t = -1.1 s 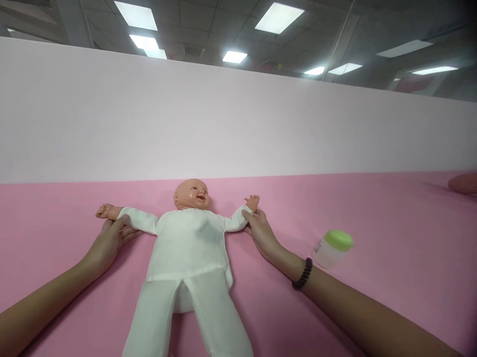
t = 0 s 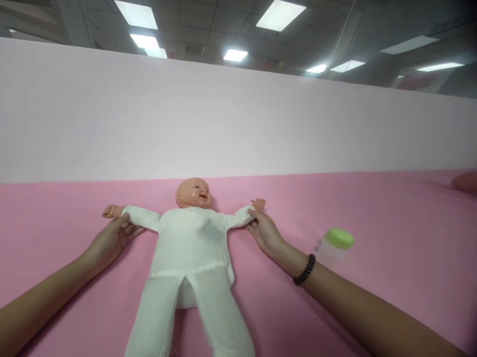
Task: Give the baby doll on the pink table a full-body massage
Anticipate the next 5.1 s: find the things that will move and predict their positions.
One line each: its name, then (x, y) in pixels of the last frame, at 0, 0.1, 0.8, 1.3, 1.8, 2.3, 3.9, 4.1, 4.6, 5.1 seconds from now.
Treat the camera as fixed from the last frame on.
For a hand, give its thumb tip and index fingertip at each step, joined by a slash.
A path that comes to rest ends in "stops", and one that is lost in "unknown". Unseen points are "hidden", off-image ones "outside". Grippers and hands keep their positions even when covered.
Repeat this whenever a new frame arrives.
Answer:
left hand: (133, 212)/(141, 212) (133, 212)/(140, 212) (154, 242)/(160, 224) (132, 213)/(137, 211) (152, 246)/(163, 230) (134, 216)/(132, 209) (113, 220)/(115, 217) stops
right hand: (248, 210)/(249, 205) (247, 209)/(248, 207) (227, 240)/(211, 229) (247, 210)/(250, 202) (228, 242)/(210, 233) (245, 212)/(250, 201) (265, 210)/(265, 208) stops

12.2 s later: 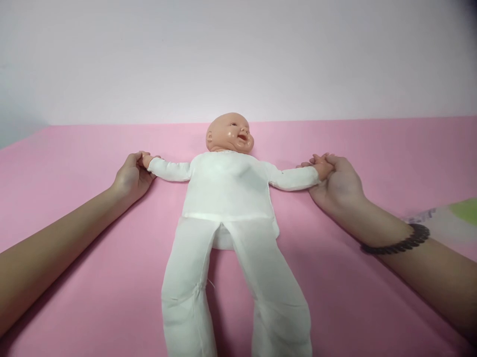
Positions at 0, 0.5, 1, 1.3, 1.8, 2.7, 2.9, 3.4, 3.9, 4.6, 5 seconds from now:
right hand: (323, 160)/(327, 158) (323, 158)/(328, 157) (322, 159)/(328, 157) (323, 160)/(328, 158) (321, 159)/(326, 158) (322, 161)/(328, 158) (321, 160)/(328, 158) (319, 163)/(327, 160) (315, 154)/(318, 150) (305, 154)/(319, 144) (264, 143)/(273, 143)

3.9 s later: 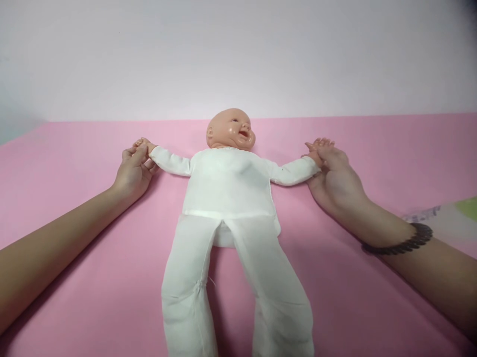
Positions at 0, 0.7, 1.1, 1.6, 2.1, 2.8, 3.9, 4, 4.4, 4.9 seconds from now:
right hand: (318, 151)/(321, 147) (308, 151)/(322, 140) (266, 140)/(275, 140) (297, 130)/(299, 112) (298, 220)/(283, 210) (270, 139)/(269, 142) (261, 140)/(262, 148) unknown

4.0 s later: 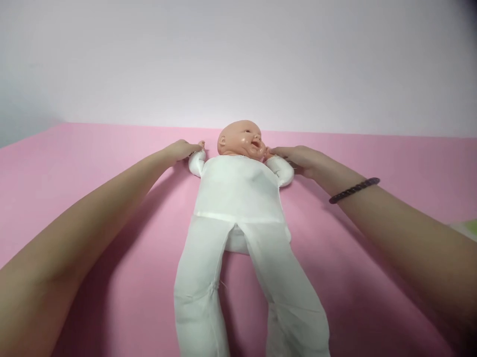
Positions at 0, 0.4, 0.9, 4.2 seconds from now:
baby doll in white clothing: (239, 201) (239, 201) (238, 201) (298, 304)
left hand: (203, 151)/(195, 155) (190, 177)/(192, 164) (192, 151)/(188, 143) unknown

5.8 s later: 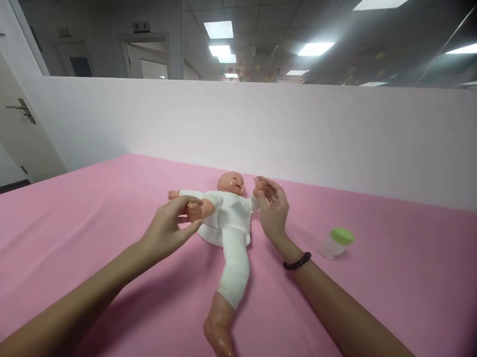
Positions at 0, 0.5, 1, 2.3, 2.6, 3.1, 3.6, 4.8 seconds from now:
left hand: (202, 221)/(202, 209) (197, 228)/(198, 216) (168, 295)/(168, 278) (172, 284)/(171, 267) (205, 224)/(201, 221) (191, 240)/(188, 234) (171, 277)/(170, 264) (173, 295)/(170, 282)
right hand: (260, 192)/(262, 182) (276, 189)/(281, 183) (282, 202)/(284, 199) (283, 196)/(285, 194) (257, 192)/(262, 180) (265, 190)/(272, 179) (281, 195)/(287, 190) (284, 199)/(290, 200)

